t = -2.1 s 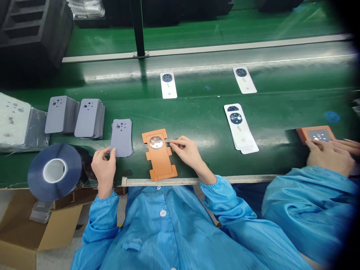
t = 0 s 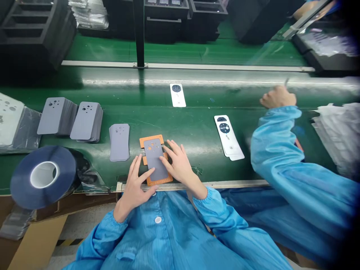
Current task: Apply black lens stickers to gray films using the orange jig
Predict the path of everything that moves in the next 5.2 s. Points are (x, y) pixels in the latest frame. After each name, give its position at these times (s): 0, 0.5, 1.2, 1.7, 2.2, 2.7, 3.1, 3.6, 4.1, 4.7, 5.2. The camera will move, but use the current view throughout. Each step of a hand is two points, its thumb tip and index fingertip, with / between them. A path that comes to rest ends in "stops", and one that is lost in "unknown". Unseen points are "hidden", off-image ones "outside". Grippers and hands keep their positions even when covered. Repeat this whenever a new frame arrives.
gray film with white face: (156, 159) (138, 164) (120, 125) (123, 98) (124, 105) stops
round black lens sticker: hidden (134, 151) (115, 113) (120, 90) (124, 97) stops
round black lens sticker: hidden hidden hidden hidden hidden hidden (110, 176) (104, 180) (102, 188) (70, 196) (137, 169)
dark blue sticker roll: (44, 175) (44, 175) (44, 175) (44, 175) (44, 175) (49, 184) (55, 176) (41, 176) (44, 173) (38, 170) (38, 170)
left hand: (156, 183)/(156, 169) (138, 164)/(136, 159) (115, 163)/(118, 157) (107, 178)/(112, 174) (89, 185)/(87, 187) (110, 186)/(114, 187) (74, 191)/(83, 189) (96, 189)/(96, 186) (96, 191)/(96, 184) (55, 206)/(68, 197) (129, 168)/(131, 166)
right hand: (160, 157)/(160, 147) (148, 177)/(143, 167) (134, 132)/(134, 126) (129, 98)/(132, 99) (107, 150)/(108, 151) (95, 186)/(106, 187) (108, 180)/(113, 176) (105, 185)/(115, 179) (100, 188)/(109, 181) (101, 187)/(104, 184) (141, 165)/(139, 161)

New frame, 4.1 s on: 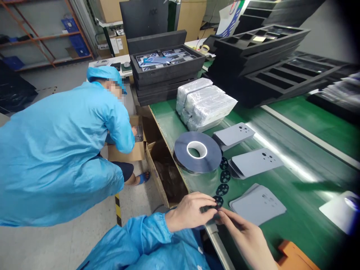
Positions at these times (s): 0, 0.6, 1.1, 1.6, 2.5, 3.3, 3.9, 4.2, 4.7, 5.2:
gray film with white face: (259, 205) (259, 205) (259, 205) (259, 205) (259, 205) (259, 205) (259, 205) (259, 205) (262, 203) outside
round black lens sticker: (209, 209) (204, 189) outside outside outside outside outside outside stops
left hand: (216, 212)/(220, 207) (203, 187)/(198, 184) outside/(276, 258) outside outside outside outside (279, 269)/(294, 269) (256, 212)/(248, 203) outside
right hand: (218, 214)/(214, 210) (225, 218)/(217, 211) outside outside outside outside outside outside outside outside

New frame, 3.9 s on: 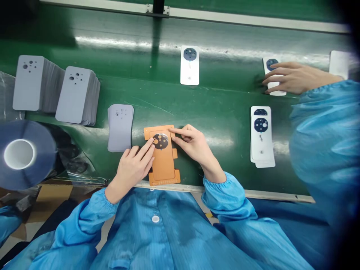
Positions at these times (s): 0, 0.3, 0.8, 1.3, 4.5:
gray film with white face: (120, 127) (120, 127) (117, 127) (156, 146) (81, 241)
left hand: (151, 158)/(156, 146) (145, 158)/(147, 150) (109, 146)/(105, 144) (154, 174)/(149, 172) unknown
right hand: (173, 137)/(168, 130) (178, 135)/(171, 131) (176, 135)/(172, 132) (166, 150)/(166, 118) (57, 269)/(41, 261)

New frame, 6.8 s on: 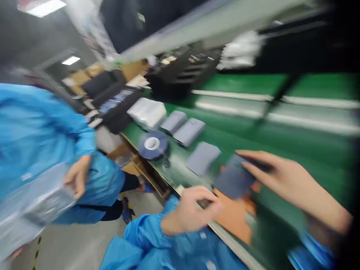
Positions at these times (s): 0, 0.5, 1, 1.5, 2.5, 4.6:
gray film with white face: (236, 177) (248, 189) (236, 200) (234, 201) (236, 201) (278, 130)
left hand: (226, 208)/(223, 211) (222, 228)/(226, 220) (225, 238)/(239, 225) (220, 228)/(239, 225) (229, 235)/(240, 222) (168, 165)/(169, 165)
right hand: (246, 159)/(236, 153) (256, 175)/(242, 166) (245, 184)/(233, 176) (239, 181)/(231, 175) (240, 205)/(244, 188) (247, 131)/(250, 137)

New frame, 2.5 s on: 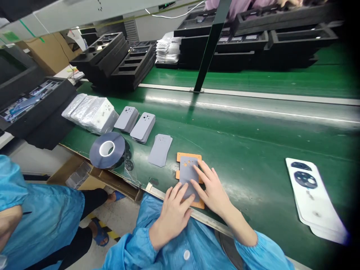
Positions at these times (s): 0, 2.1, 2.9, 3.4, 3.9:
gray film with white face: (190, 178) (192, 116) hidden hidden hidden
left hand: (190, 209)/(195, 195) (129, 169)/(131, 167) (134, 164)/(136, 163) (133, 165)/(135, 164) (109, 165)/(112, 170)
right hand: (192, 181)/(192, 165) (185, 119)/(188, 123) (131, 171)/(135, 171) (134, 167)/(135, 168) (137, 165)/(137, 164)

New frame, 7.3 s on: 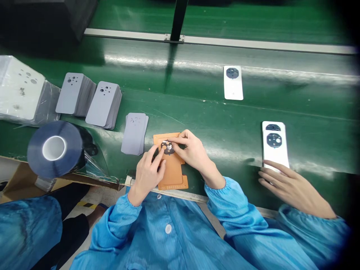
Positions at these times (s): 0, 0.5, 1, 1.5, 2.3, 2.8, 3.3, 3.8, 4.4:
gray film with white face: (135, 133) (135, 133) (135, 133) (134, 133) (172, 155) (171, 162) (169, 161) (166, 161) (166, 165)
left hand: (162, 161)/(166, 148) (162, 163)/(166, 150) (161, 164)/(164, 153) (128, 147)/(122, 144) (164, 178)/(155, 162) (168, 187)/(173, 174) (168, 187)/(171, 174) (168, 187)/(170, 174) (162, 187)/(159, 169)
right hand: (174, 142)/(167, 140) (174, 143)/(168, 140) (175, 144)/(171, 138) (179, 145)/(173, 138) (177, 151)/(174, 126) (177, 153)/(172, 138) (169, 158)/(163, 141) (156, 165)/(158, 143) (167, 169)/(170, 150)

